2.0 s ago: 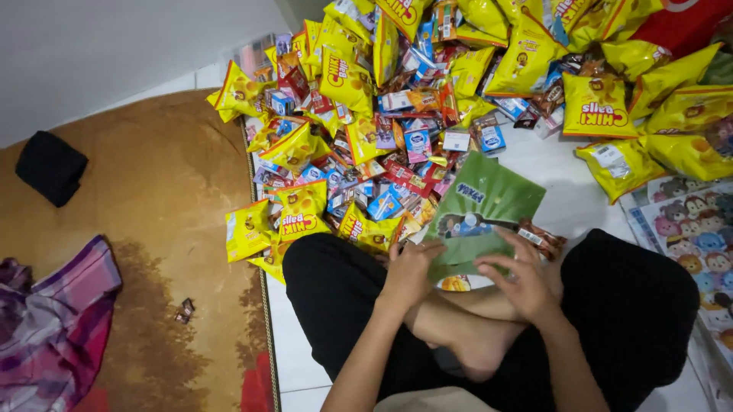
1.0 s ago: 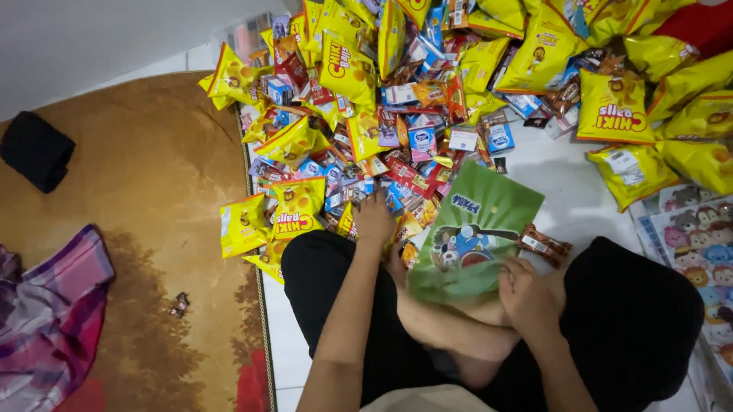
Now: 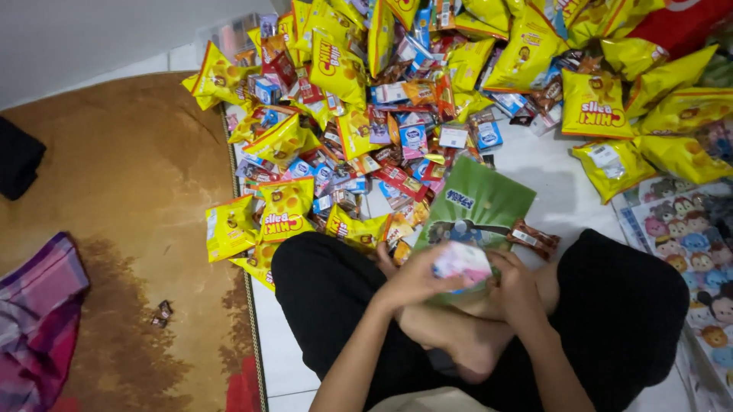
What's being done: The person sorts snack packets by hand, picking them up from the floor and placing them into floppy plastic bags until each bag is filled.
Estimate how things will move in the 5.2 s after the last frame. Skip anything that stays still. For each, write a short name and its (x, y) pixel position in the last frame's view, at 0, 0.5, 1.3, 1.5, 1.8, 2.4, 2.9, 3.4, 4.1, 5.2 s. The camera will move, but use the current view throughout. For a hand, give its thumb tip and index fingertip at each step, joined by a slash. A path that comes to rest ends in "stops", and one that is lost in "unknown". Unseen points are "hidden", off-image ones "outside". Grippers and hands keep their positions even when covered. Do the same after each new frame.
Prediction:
green cartoon plastic bag: (473, 223) (473, 216) (477, 211) (477, 212) (477, 210) (483, 206) (481, 207) stops
red snack bar: (403, 183) (403, 183) (403, 183) (409, 187) (411, 178) (475, 241) (463, 241) (463, 241) hidden hidden
yellow-orange wafer packet: (402, 253) (402, 253) (402, 253) (402, 253) (402, 253) (411, 258) (416, 260) (416, 270) (474, 248) (471, 257)
left hand: (467, 277)/(458, 246) (460, 265)/(464, 252) (393, 201)/(396, 176) (398, 192)/(407, 181) (416, 183)/(414, 174) (460, 231)/(468, 228) (402, 250)/(407, 238) (402, 259)/(402, 254) (465, 239)/(467, 240) (412, 194)/(417, 188)
right hand: (491, 280)/(480, 251) (499, 276)/(487, 240) (499, 265)/(492, 228) (499, 266)/(494, 228) (497, 266)/(492, 229) (501, 266)/(498, 231) (497, 265)/(495, 231) (502, 263)/(498, 228) (495, 265)/(492, 230) (487, 267)/(484, 231)

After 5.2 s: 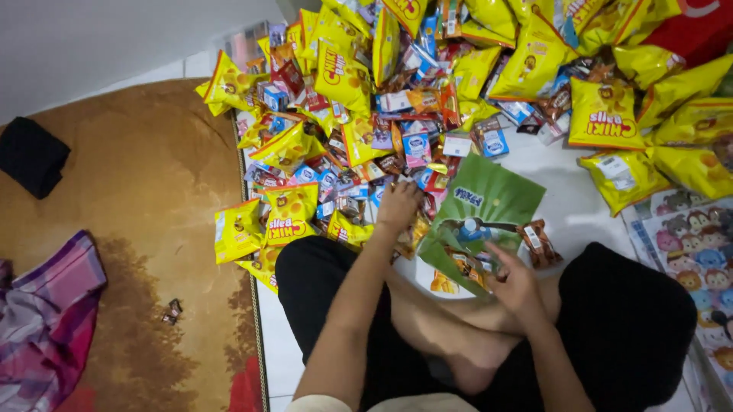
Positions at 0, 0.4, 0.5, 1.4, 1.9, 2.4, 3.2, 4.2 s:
green cartoon plastic bag: (481, 221) (485, 219) (488, 220) (513, 220) (492, 220) (485, 224) (479, 220) (477, 218)
orange snack bar: (417, 199) (450, 218) (479, 246) (480, 254) stops
yellow Chiki Balls bag: (349, 231) (349, 231) (349, 231) (349, 231) (349, 231) (349, 231) (308, 190) (342, 180)
left hand: (416, 202)/(422, 197) (466, 222)/(459, 220) (482, 256)/(485, 244) (443, 258)/(457, 239) (427, 268)/(434, 237) (403, 258)/(409, 241) (301, 204)/(297, 195) (402, 257)/(404, 244)
right hand: (491, 279)/(488, 242) (495, 280)/(495, 242) (498, 280)/(501, 245) (519, 281)/(526, 242) (499, 283)/(496, 240) (500, 276)/(497, 252) (480, 284)/(496, 252) (481, 284)/(502, 253)

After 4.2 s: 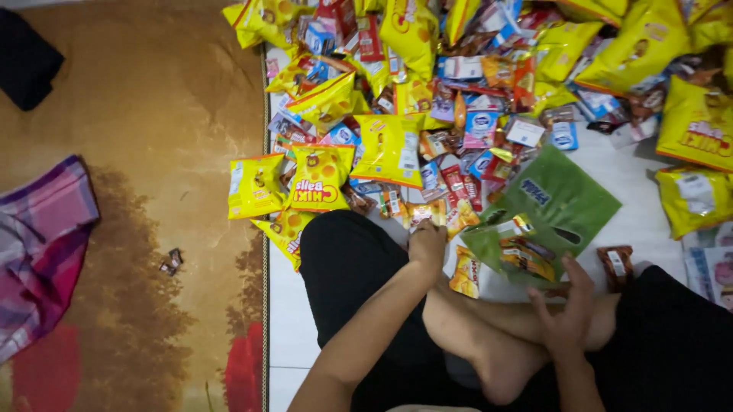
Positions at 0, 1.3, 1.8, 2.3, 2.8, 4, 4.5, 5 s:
green cartoon plastic bag: (543, 216) (582, 219) (571, 218) (554, 213) (536, 221) (559, 213) (569, 211) (561, 213)
left hand: (431, 242)/(434, 228) (536, 261)/(539, 258) (526, 200)/(539, 184) (521, 112)/(514, 105) (518, 95)/(511, 83) (483, 110)/(481, 117) (474, 127)/(470, 127) (498, 113)/(497, 124)
right hand: (533, 289)/(566, 260) (535, 290)/(566, 262) (540, 285)/(569, 257) (530, 280)/(556, 257) (507, 293)/(534, 266) (533, 282)/(557, 258) (542, 278)/(563, 256) (539, 280)/(563, 260)

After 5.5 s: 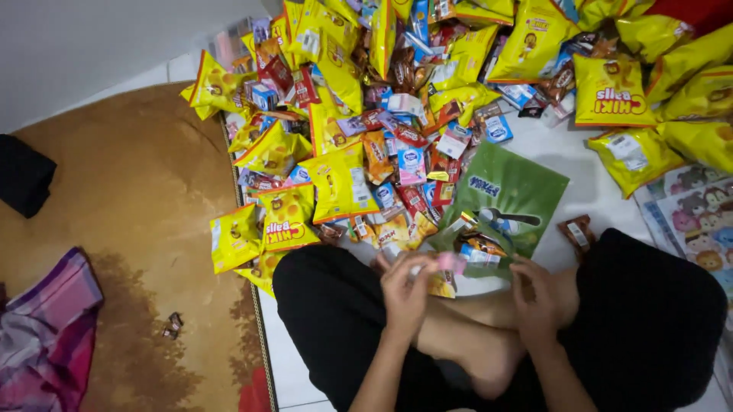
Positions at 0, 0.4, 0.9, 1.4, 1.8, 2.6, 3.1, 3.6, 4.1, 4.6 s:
green cartoon plastic bag: (502, 211) (502, 212) (496, 214) (500, 216) (507, 210) (509, 215) (501, 214) (483, 230) (505, 239) (502, 241)
yellow Chiki Balls bag: (340, 183) (340, 183) (342, 184) (336, 186) (483, 227) (462, 233) (458, 243) (458, 225) (492, 165) (508, 170)
left hand: (431, 263)/(436, 268) (389, 240)/(385, 225) (342, 185)/(318, 187) (333, 208)/(315, 188) (473, 250)/(469, 214) (458, 249)/(450, 220) (423, 260)/(418, 247) (406, 234)/(400, 236) (392, 193)/(397, 201) (402, 187)/(412, 169)
right hand: (517, 275)/(512, 268) (518, 276)/(514, 270) (517, 272)/(514, 266) (514, 273)/(511, 265) (513, 266)/(513, 264) (526, 265)/(522, 265) (525, 264)/(521, 261) (548, 243)/(547, 241) (657, 201)/(651, 195) (648, 190)/(631, 169)

